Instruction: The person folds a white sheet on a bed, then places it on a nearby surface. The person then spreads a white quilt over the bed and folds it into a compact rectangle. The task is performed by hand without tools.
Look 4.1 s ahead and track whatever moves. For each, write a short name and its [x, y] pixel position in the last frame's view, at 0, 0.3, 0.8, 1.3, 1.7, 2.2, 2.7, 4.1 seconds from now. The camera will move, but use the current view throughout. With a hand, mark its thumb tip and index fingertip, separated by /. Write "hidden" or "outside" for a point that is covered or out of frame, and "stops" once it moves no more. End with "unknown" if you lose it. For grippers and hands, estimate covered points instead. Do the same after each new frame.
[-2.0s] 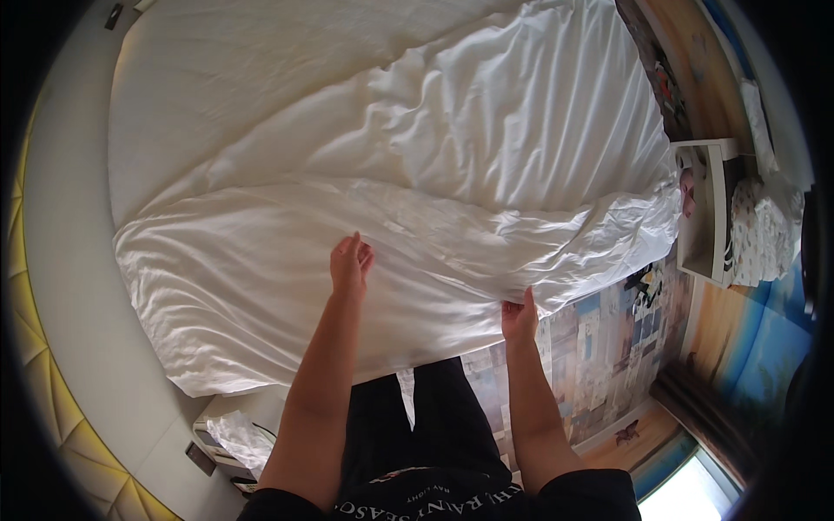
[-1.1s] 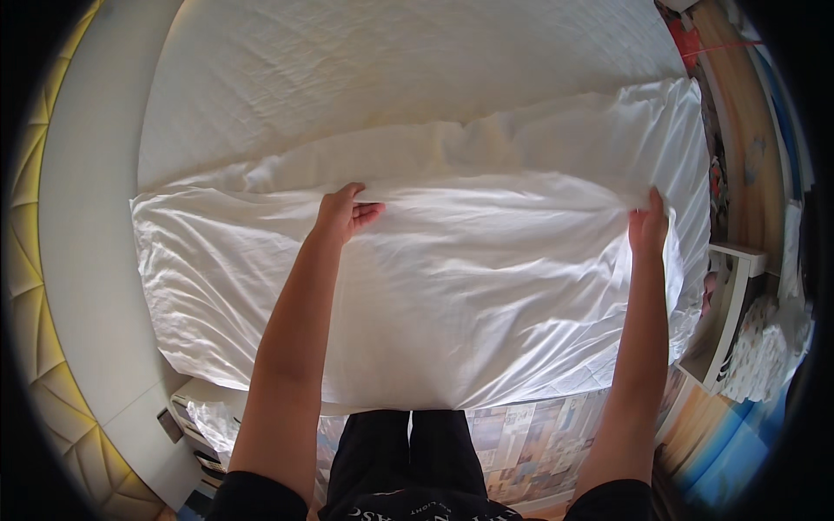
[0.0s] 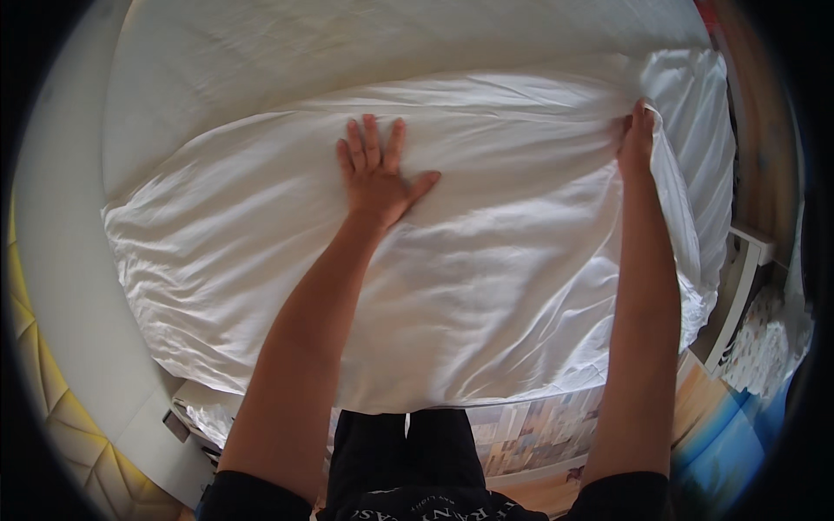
white bed sheet: [437, 232] [457, 233] [474, 256] [476, 250] [542, 264] [641, 280] [664, 255] [721, 266]
left hand: [432, 177]/[399, 120] [421, 169]/[392, 123] [447, 401]/[460, 377] [435, 383]/[435, 380] [509, 385]/[508, 379] [625, 359]/[619, 353] [672, 336]/[668, 333] [751, 290]/[748, 286]
right hand: [633, 104]/[627, 103] [510, 259]/[539, 228] [578, 355]/[589, 360] [576, 347]/[571, 347] [541, 330]/[541, 322] [628, 361]/[624, 361] [676, 311]/[694, 301] [744, 273]/[733, 228]

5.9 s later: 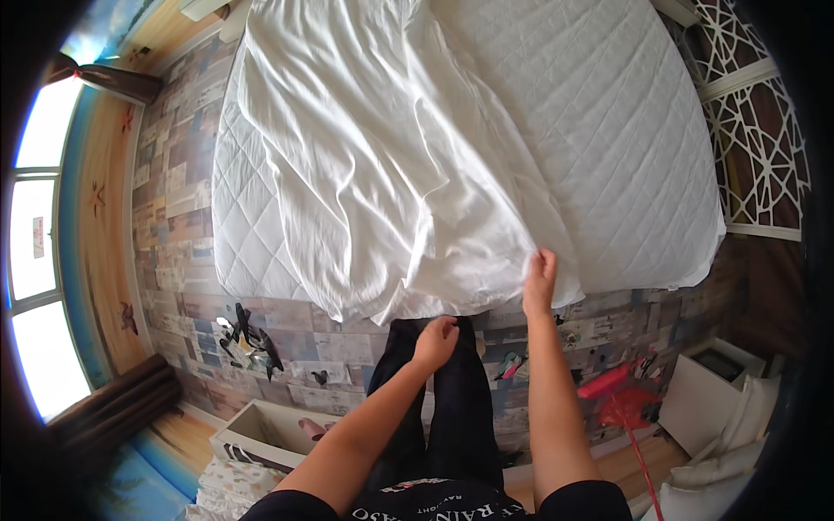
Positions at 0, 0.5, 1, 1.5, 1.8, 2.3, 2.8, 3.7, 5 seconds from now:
white bed sheet: [391, 163] [405, 162] [420, 170] [415, 182] [422, 189] [397, 192] [394, 197] [403, 212] [302, 201]
left hand: [459, 329]/[455, 322] [462, 306]/[463, 301] [462, 302]/[459, 288] [430, 317]/[430, 317] [365, 311]/[345, 313] [346, 341]/[344, 350] [338, 344]/[342, 351] [343, 367]/[348, 365] [234, 389]/[245, 384]
right hand: [534, 255]/[534, 251] [527, 277]/[538, 276] [553, 283]/[563, 280] [581, 277]/[588, 271] [581, 292]/[596, 292] [502, 266]/[521, 248] [499, 279]/[517, 257] [559, 279]/[585, 283] [531, 351]/[531, 340]

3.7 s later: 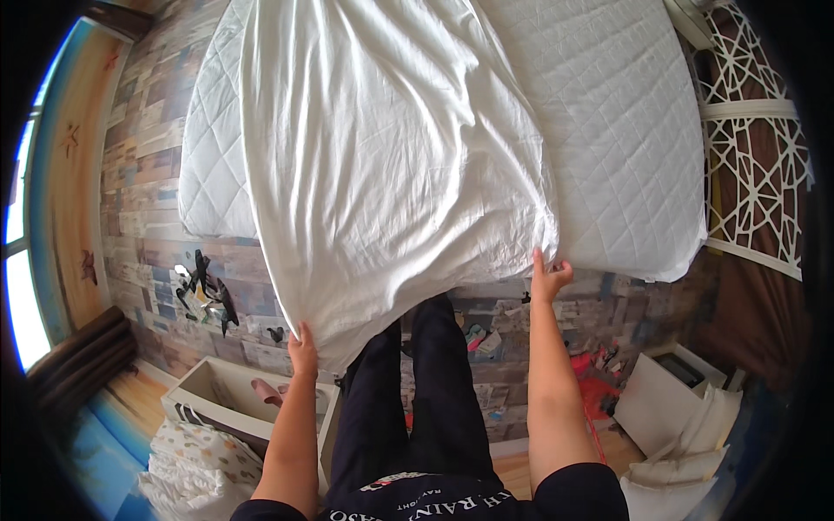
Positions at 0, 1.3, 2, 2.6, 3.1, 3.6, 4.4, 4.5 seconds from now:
white bed sheet: [384, 156] [289, 112] [296, 145] [288, 151] [322, 3] [349, 36] [340, 57] [340, 57]
left hand: [301, 322]/[306, 321] [183, 341]/[195, 336] [206, 348]/[219, 348] [184, 339]/[198, 329] [165, 132]/[183, 130] [247, 125]/[243, 119] [256, 152]/[254, 153] [260, 190]/[261, 204]
right hand: [538, 249]/[563, 257] [509, 317]/[509, 306] [485, 336]/[482, 327] [518, 326]/[506, 312] [516, 107]/[505, 107] [479, 95]/[481, 96] [424, 128]/[427, 120] [395, 182]/[395, 187]

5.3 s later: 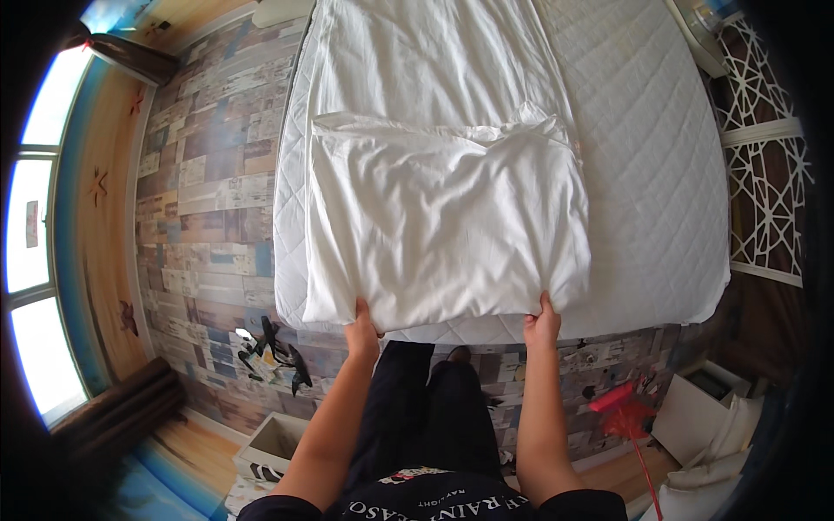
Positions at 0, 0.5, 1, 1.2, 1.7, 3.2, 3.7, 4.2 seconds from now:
white bed sheet: [440, 156] [459, 205] [448, 161] [452, 139] [452, 144] [442, 111] stops
left hand: [362, 299]/[361, 299] [366, 379]/[360, 370] [340, 325]/[345, 315] [338, 202]/[352, 202] [442, 289]/[448, 300] [373, 230]/[362, 232] [410, 231]/[416, 239] [339, 210]/[342, 239]
right hand: [546, 292]/[542, 289] [559, 371]/[559, 361] [589, 311]/[593, 298] [595, 204]/[601, 197] [476, 282]/[468, 302] [572, 229]/[575, 215] [486, 234]/[479, 245] [502, 217]/[491, 223]

